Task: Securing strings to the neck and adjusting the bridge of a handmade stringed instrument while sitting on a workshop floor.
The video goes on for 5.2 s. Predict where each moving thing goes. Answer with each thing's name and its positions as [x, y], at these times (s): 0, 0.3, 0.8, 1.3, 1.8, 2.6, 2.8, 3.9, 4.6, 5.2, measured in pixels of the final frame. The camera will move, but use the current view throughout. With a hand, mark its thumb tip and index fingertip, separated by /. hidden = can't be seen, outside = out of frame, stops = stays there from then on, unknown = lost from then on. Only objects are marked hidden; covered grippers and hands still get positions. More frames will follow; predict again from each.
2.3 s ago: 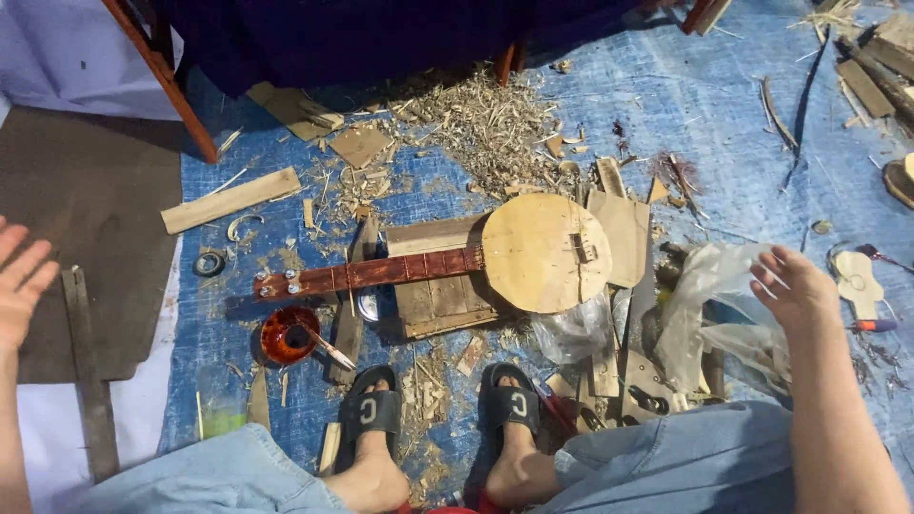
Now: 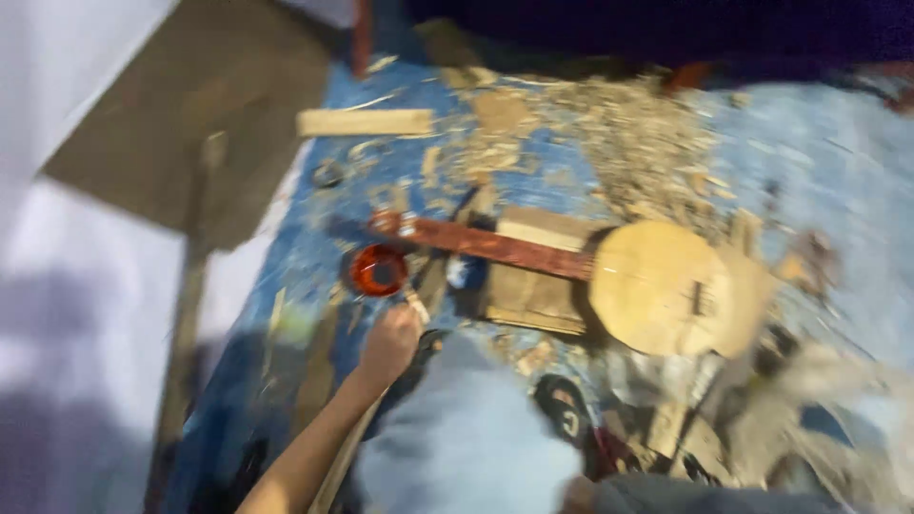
spool of clear fishing line with blue label: [463, 273] [480, 294] [510, 332] [542, 373] [544, 307] [633, 316] [613, 285] [434, 200] hidden hidden
strand of thin clear fishing line: hidden hidden hidden hidden hidden hidden hidden [603, 285] [750, 405] [742, 388]
left hand: [415, 334]/[417, 317] [452, 318]/[468, 286] [446, 320]/[460, 285] [535, 413]/[535, 336] [549, 345]/[530, 271] [625, 355]/[645, 295] [614, 323]/[624, 255] [491, 212]/[473, 160] [491, 410]/[515, 373] [490, 411]/[508, 362]

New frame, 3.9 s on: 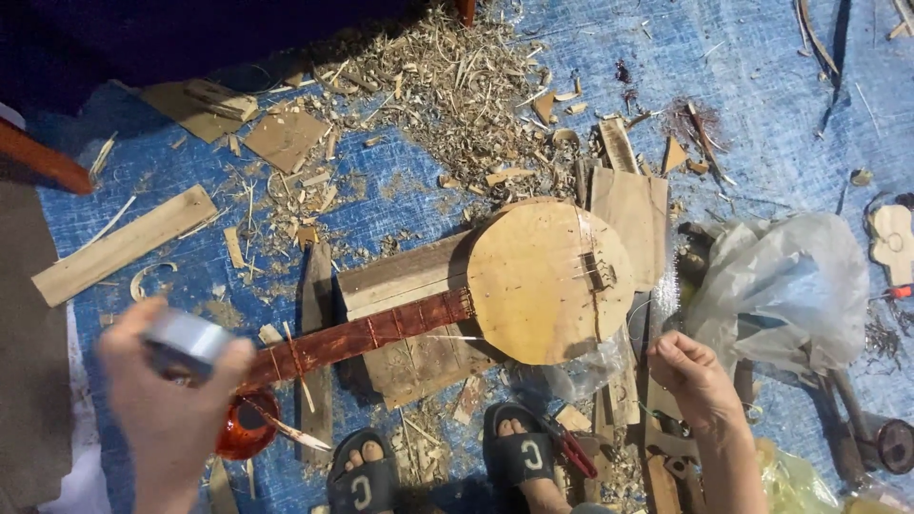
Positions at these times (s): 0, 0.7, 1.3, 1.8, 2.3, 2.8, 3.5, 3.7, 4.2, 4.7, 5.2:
spool of clear fishing line with blue label: [186, 347] hidden hidden hidden outside stops
strand of thin clear fishing line: [457, 338] [661, 407] [646, 395] [603, 427] [567, 473] [556, 501] [553, 512] [564, 510] [517, 498] outside outside
left hand: [256, 345]/[176, 304] [432, 457]/[441, 407] [432, 459]/[427, 401] [584, 435]/[580, 366] [528, 489]/[537, 487] outside outside outside [416, 512]/[435, 508] outside outside
right hand: [664, 345]/[660, 353] [717, 335]/[719, 343] [684, 341]/[684, 357] [610, 437]/[618, 451] [606, 470]/[600, 478] [588, 498]/[575, 454] [593, 489]/[581, 469] [608, 480]/[601, 460] [560, 501]/[552, 503] outside outside/[562, 505]

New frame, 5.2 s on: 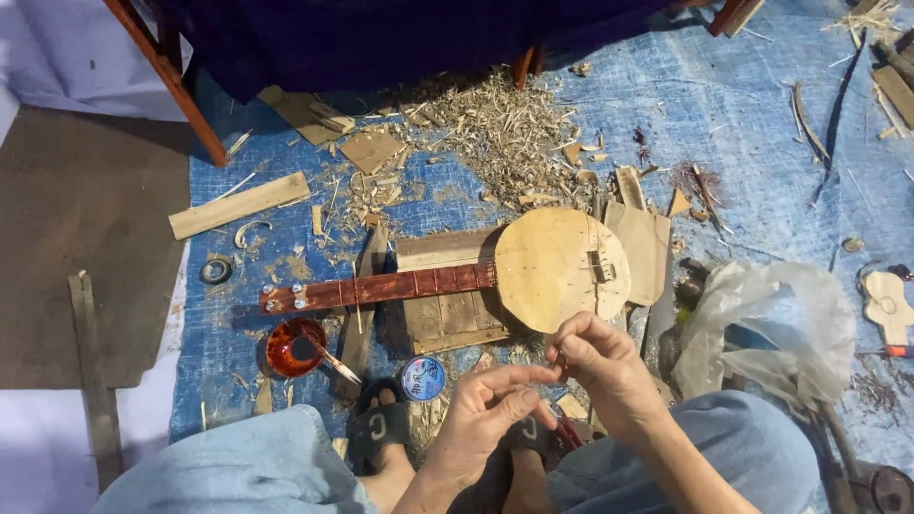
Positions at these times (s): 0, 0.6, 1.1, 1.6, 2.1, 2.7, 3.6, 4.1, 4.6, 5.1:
strand of thin clear fishing line: [554, 368] [551, 373] [544, 370] [541, 370] [543, 371] [549, 360] [542, 370] [537, 381] [533, 378] [520, 366]
left hand: [539, 396]/[554, 380] [536, 396]/[546, 393] [527, 385]/[529, 381] [528, 387]/[526, 379] [530, 388]/[535, 367] [525, 384]/[542, 362] [528, 389]/[534, 389] [523, 394]/[521, 392] [515, 383]/[512, 383] [506, 376]/[504, 376]
right hand: [567, 344]/[563, 345] [565, 353]/[560, 353] [557, 358]/[555, 358] [553, 354]/[552, 361] [563, 341]/[559, 354] [561, 342]/[563, 355] [551, 352]/[558, 365] [549, 369]/[558, 379] [544, 367]/[553, 375] [536, 391]/[535, 362]

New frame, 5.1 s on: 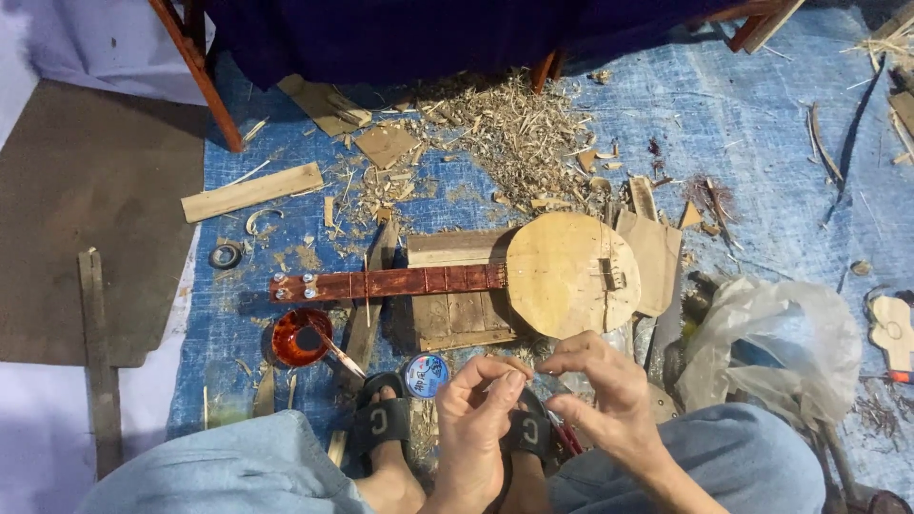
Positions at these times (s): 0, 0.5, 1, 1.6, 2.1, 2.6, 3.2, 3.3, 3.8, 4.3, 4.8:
left hand: [517, 382]/[515, 383] [519, 382]/[514, 381] [513, 375]/[512, 369] [524, 377]/[524, 374] [524, 374]/[526, 370] [518, 369]/[518, 367] [525, 371]/[518, 370] [527, 372]/[520, 371] [523, 372]/[523, 369] [531, 374]/[531, 361] [527, 374]/[525, 369]
right hand: [547, 399]/[547, 370] [531, 394]/[534, 376] [535, 387]/[540, 377] [542, 392]/[546, 398] [539, 387]/[540, 379] [533, 371]/[536, 362] [529, 380]/[532, 365] [532, 376]/[538, 362] [542, 368]/[556, 327] [547, 366]/[549, 327] [546, 367]/[545, 359]

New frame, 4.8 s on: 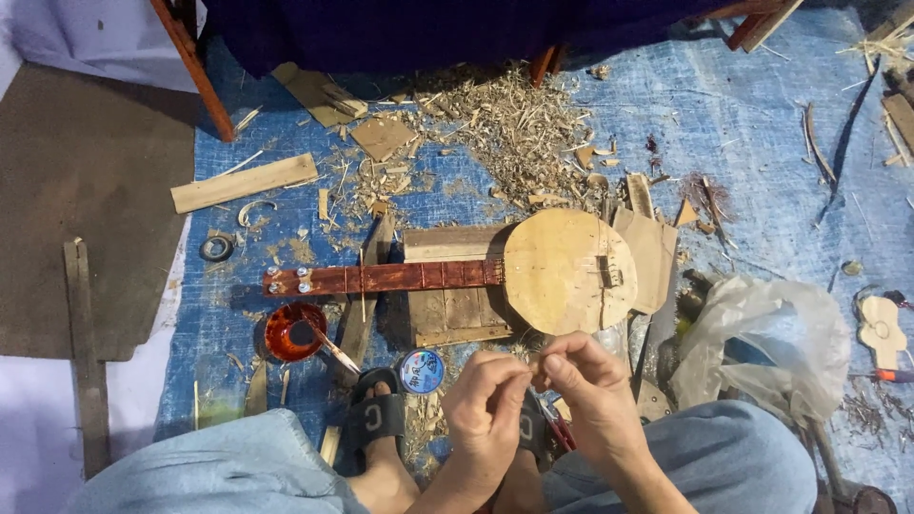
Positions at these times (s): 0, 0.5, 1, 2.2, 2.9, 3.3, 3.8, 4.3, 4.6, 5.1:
left hand: [529, 374]/[528, 369] [491, 367]/[491, 358] [517, 374]/[516, 372] [519, 373]/[522, 371] [521, 379]/[529, 373] [522, 393]/[525, 389] [521, 382]/[528, 371] [521, 382]/[522, 379] [524, 379]/[526, 362] [540, 374]/[540, 369]
right hand: [548, 367]/[546, 358] [576, 341]/[573, 341] [574, 329]/[576, 333] [529, 389]/[529, 369] [541, 401]/[540, 397] [538, 384]/[537, 378] [548, 378]/[539, 365] [541, 391]/[537, 394] [545, 380]/[543, 387] [546, 372]/[546, 379]

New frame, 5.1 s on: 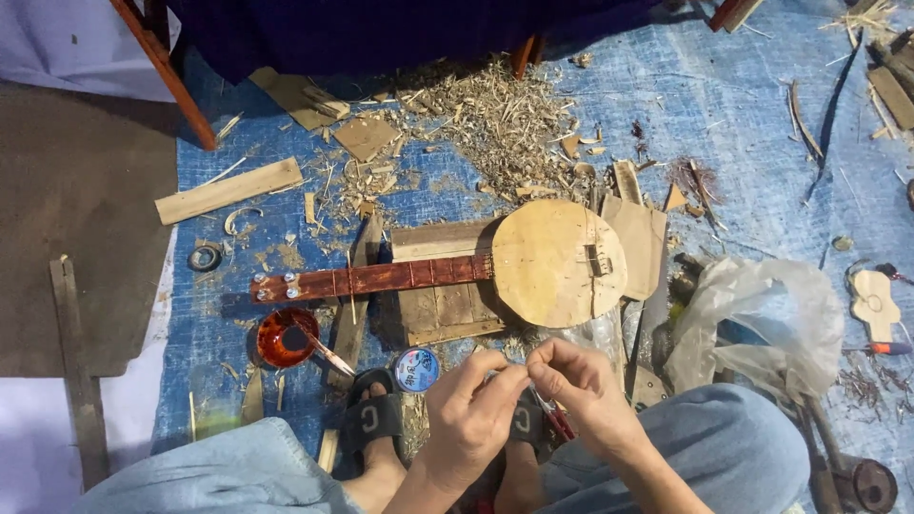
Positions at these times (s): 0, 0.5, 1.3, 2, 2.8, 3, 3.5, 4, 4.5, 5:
strand of thin clear fishing line: [528, 368] [523, 372] [551, 355] [537, 369] [543, 369] [569, 357] [621, 317] [611, 299] [607, 298] [604, 301]
left hand: [523, 374]/[523, 369] [508, 372]/[500, 371] [519, 373]/[513, 344] [525, 378]/[529, 379] [527, 385]/[525, 393] [549, 370]/[553, 369] [586, 316]/[590, 323] [587, 305]/[586, 308] [584, 306]/[582, 304] [580, 312]/[577, 310]
right hand: [532, 371]/[532, 378] [537, 376]/[534, 370] [579, 349]/[577, 346] [544, 377]/[544, 357] [564, 371]/[563, 369] [594, 357]/[589, 352] [671, 314]/[660, 315] [629, 296]/[633, 299] [623, 296]/[627, 297] [619, 296]/[624, 292]

